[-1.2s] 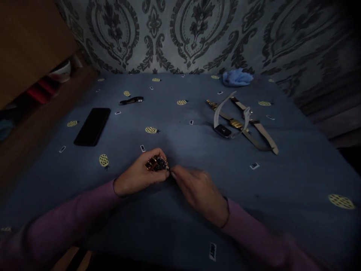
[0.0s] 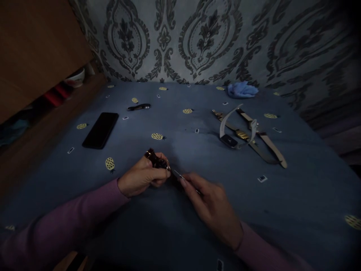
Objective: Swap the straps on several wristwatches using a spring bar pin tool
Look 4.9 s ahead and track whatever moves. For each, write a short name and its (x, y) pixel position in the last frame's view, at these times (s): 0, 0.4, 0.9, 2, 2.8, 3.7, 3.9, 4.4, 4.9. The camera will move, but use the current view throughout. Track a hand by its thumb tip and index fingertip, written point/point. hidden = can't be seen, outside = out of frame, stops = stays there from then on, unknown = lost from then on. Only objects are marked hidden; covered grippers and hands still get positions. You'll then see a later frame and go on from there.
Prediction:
left hand: (169, 177)/(165, 167) (169, 176)/(166, 168) (170, 177)/(165, 168) (175, 174)/(167, 168) (175, 176)/(169, 168) (180, 176)/(172, 169) (178, 178)/(172, 170) (175, 178)/(172, 171) (173, 177)/(171, 170)
right hand: (182, 178)/(180, 190) (182, 179)/(171, 180) (181, 178)/(169, 178) (184, 178)/(171, 179) (183, 178)/(174, 187) (186, 184)/(173, 180) (186, 184)/(173, 180) (186, 184)/(173, 179) (182, 183)/(170, 185)

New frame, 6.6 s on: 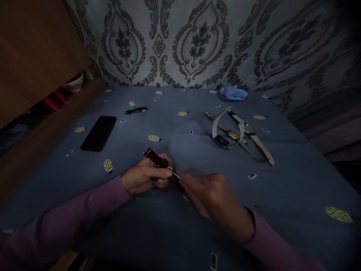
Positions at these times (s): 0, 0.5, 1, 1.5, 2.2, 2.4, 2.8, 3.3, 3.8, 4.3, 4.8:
gold watch with brown leather strap: (163, 163) (162, 163) (160, 160) (160, 158) (158, 152) (159, 146) (167, 133) (167, 126) stops
thin metal spring bar tool: (176, 175) (173, 176) (173, 174) (173, 170) (174, 166) (175, 160) (186, 152) (186, 142) stops
left hand: (175, 173)/(168, 169) (168, 177)/(167, 169) (167, 171)/(164, 165) (168, 171)/(164, 164) (170, 167)/(165, 157) (171, 162)/(166, 151) (181, 149)/(174, 140) (182, 140)/(173, 133) stops
right hand: (185, 181)/(172, 176) (179, 184)/(166, 180) (177, 179)/(163, 176) (176, 176)/(161, 172) (184, 173)/(166, 161) (189, 168)/(165, 151) (195, 161)/(177, 152) (189, 149)/(171, 140) (194, 151)/(173, 137) (200, 152)/(180, 124) (197, 150)/(173, 133)

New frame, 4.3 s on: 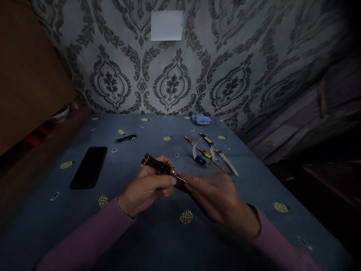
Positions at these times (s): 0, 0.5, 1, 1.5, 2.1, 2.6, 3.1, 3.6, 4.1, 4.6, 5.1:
gold watch with brown leather strap: (166, 169) (166, 169) (166, 169) (167, 169) (166, 169) (166, 169) (166, 170) (165, 170) (165, 170) (167, 172) (169, 176)
left hand: (178, 182)/(169, 172) (180, 182)/(170, 172) (179, 180)/(170, 171) (179, 182)/(169, 172) (180, 181)/(169, 171) (179, 180)/(169, 172) (180, 180)/(170, 171) (179, 180)/(169, 172) (179, 180)/(171, 173) (180, 180)/(171, 172) (180, 187)/(173, 179)
right hand: (190, 184)/(175, 168) (189, 185)/(171, 174) (186, 183)/(169, 172) (187, 187)/(172, 173) (186, 185)/(172, 172) (185, 185)/(172, 173) (185, 185)/(171, 173) (186, 185)/(171, 173) (187, 184)/(171, 174) (188, 185)/(174, 177) (185, 189)/(172, 181)

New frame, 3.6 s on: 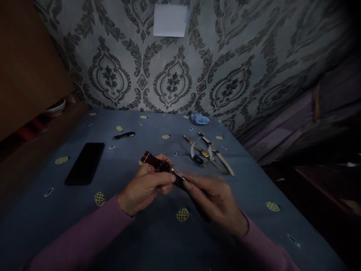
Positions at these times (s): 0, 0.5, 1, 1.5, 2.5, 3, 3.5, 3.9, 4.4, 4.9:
gold watch with brown leather strap: (165, 167) (164, 168) (166, 170) (168, 174) (162, 192) (162, 194) (161, 192) (162, 191) (163, 195) (163, 195)
thin metal spring bar tool: (179, 175) (179, 176) (179, 177) (180, 182) (171, 194) (170, 197) (170, 195) (169, 193) (171, 197) (170, 198)
left hand: (178, 178)/(168, 169) (178, 178)/(170, 171) (179, 178)/(170, 170) (179, 185)/(172, 176) (171, 186)/(165, 195) (170, 188)/(161, 196) (168, 187)/(162, 196) (170, 185)/(162, 194) (172, 189)/(163, 199) (172, 189)/(161, 199)
right hand: (184, 183)/(170, 171) (186, 182)/(170, 172) (187, 183)/(172, 175) (183, 187)/(170, 179) (177, 198)/(175, 209) (173, 202)/(173, 212) (174, 197)/(173, 207) (175, 195)/(173, 205) (177, 200)/(176, 212) (176, 201)/(178, 214)

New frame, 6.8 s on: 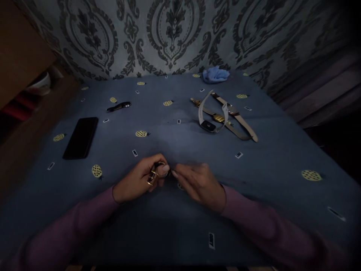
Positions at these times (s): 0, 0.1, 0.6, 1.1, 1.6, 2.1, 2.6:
gold watch with brown leather strap: (162, 170) (162, 171) (162, 170) (162, 170) (159, 162) stops
thin metal spring bar tool: (171, 171) (171, 172) (170, 173) (171, 171) (182, 155) (174, 162) (172, 166)
left hand: (174, 165)/(167, 175) (174, 165)/(166, 175) (173, 164)/(164, 177) (171, 164)/(165, 173) (166, 164)/(163, 167) (167, 166)/(166, 169) (168, 166)/(166, 170)
right hand: (174, 171)/(178, 183) (173, 172)/(180, 185) (172, 175)/(180, 188) (173, 173)/(178, 184) (186, 157)/(177, 150) (179, 164)/(171, 164) (178, 168)/(171, 174)

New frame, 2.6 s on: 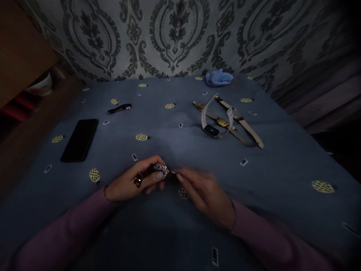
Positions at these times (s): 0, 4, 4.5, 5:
gold watch with brown leather strap: (160, 169) (123, 96) (122, 96) (118, 98)
thin metal spring bar tool: (173, 172) hidden hidden (182, 167)
left hand: (168, 173)/(166, 178) (117, 101)/(116, 99) (120, 103)/(119, 99) (120, 106)/(117, 101)

